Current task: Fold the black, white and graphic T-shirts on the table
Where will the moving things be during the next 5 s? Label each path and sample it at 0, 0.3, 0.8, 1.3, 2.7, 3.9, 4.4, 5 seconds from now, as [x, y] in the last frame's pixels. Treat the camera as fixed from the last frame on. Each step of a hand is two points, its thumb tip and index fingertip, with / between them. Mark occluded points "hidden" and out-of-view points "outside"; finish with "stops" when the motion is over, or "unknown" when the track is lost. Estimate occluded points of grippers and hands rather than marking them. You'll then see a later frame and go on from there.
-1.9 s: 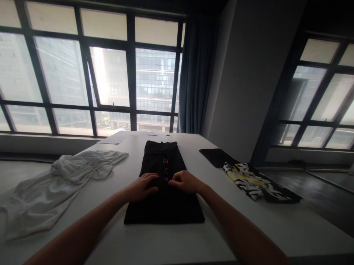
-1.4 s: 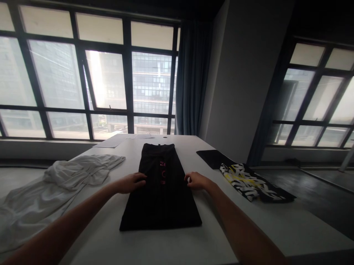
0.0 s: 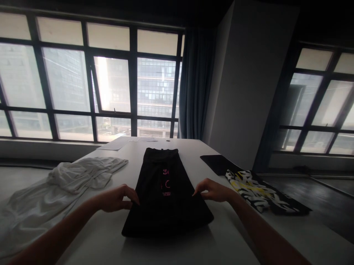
black T-shirt with red print: [165, 192] [164, 180] [163, 179] [163, 180] [163, 196] [163, 195] [163, 196] [164, 191]
left hand: [135, 207]/[139, 207] [137, 178]/[140, 182] [141, 189]/[141, 182] [140, 192]/[138, 189] [141, 188]/[138, 182] [144, 198]/[146, 184] [130, 201]/[140, 191] [135, 197]/[144, 195]
right hand: [196, 199]/[194, 200] [192, 173]/[191, 177] [186, 189]/[185, 186] [189, 192]/[191, 191] [187, 187]/[190, 181] [179, 191]/[182, 180] [188, 190]/[182, 182] [192, 190]/[188, 191]

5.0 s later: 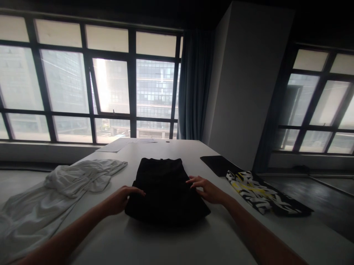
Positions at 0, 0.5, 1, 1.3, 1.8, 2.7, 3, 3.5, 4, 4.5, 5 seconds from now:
black T-shirt with red print: [164, 194] [161, 186] [160, 191] [160, 191] [157, 195] [154, 192] [157, 192] [157, 193] [157, 192] stops
left hand: [135, 201]/[144, 198] [139, 173]/[137, 171] unknown
right hand: [193, 192]/[188, 193] [186, 174]/[185, 172] [182, 187]/[181, 177] [184, 186]/[183, 179] [179, 187]/[180, 180] [166, 176]/[171, 171] [164, 180]/[164, 173] [170, 179]/[175, 174] unknown

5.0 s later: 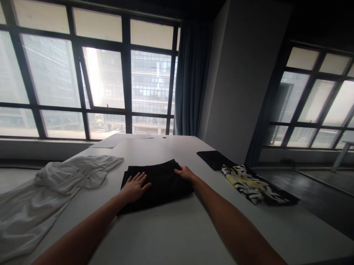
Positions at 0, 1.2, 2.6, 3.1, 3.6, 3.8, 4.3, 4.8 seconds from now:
black T-shirt with red print: [156, 185] [155, 186] [256, 185] [260, 187] [264, 188] stops
white T-shirt: [68, 174] [68, 174] [68, 174] [68, 174] [70, 174] [71, 174] [164, 183] [163, 180]
left hand: [151, 181]/[148, 172] [133, 179]/[124, 174] [138, 181]/[132, 175] [117, 171]/[110, 168] [97, 171]/[94, 173] [97, 167]/[95, 170] [159, 191]/[161, 191] [152, 194]/[150, 182]
right hand: [174, 170]/[173, 170] [174, 169]/[172, 169] [247, 161]/[255, 152] unknown

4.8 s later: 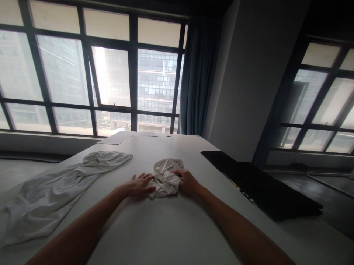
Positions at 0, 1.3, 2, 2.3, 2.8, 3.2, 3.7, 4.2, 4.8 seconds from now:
white T-shirt: [166, 177] [162, 181] [164, 167] [164, 181] [161, 172] [160, 179] [163, 196] [167, 189] [175, 161]
left hand: [155, 190]/[154, 179] [118, 159]/[119, 156] [117, 156]/[121, 154] [146, 175]/[152, 168] [142, 165]/[147, 163] [144, 164]/[142, 166] [165, 177]/[166, 175] [161, 189]/[162, 186] [176, 141]/[179, 130]
right hand: [176, 180]/[170, 175] [205, 163]/[203, 163] [201, 162]/[202, 165] [191, 173]/[189, 168] [200, 167]/[198, 167] [195, 177]/[189, 167] [169, 182]/[164, 165] [194, 155]/[196, 160] [192, 168]/[194, 174]

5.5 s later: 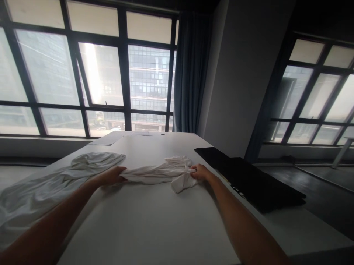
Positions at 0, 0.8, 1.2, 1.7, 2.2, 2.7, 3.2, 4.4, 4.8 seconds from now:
white T-shirt: [163, 172] [147, 195] [152, 199] [154, 185] [154, 187] [154, 195] [151, 197] [159, 176] [159, 165]
left hand: [127, 181]/[127, 180] [118, 176]/[117, 176] [105, 193]/[103, 190] [125, 172]/[125, 170] [111, 198]/[117, 178] [118, 180]/[118, 172] [95, 191]/[91, 190] [128, 181]/[124, 168] [137, 166]/[131, 159]
right hand: [192, 176]/[190, 173] [181, 174]/[181, 173] [198, 158]/[200, 160] [182, 170]/[182, 164] [188, 185]/[187, 173] [193, 176]/[193, 168] [200, 176]/[201, 172] [182, 175]/[186, 166] [179, 163]/[184, 157]

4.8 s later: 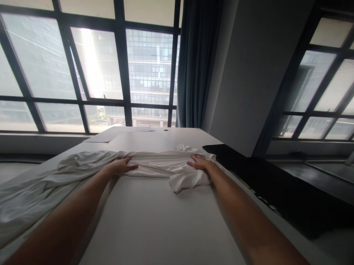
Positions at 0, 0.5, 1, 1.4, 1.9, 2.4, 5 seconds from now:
white T-shirt: [163, 166] [161, 163] [157, 169] [161, 192] [162, 187] [158, 188] [164, 180]
left hand: [137, 167]/[130, 158] [124, 167]/[124, 164] [105, 179]/[107, 178] [100, 185]/[107, 185] [110, 188]/[110, 176] [101, 186]/[103, 172] [87, 202]/[100, 183]
right hand: [186, 163]/[191, 156] [190, 170]/[188, 164] [205, 168]/[199, 168] [231, 159]/[222, 170] [229, 184]/[222, 180] [232, 189]/[220, 182] [241, 187]/[227, 173]

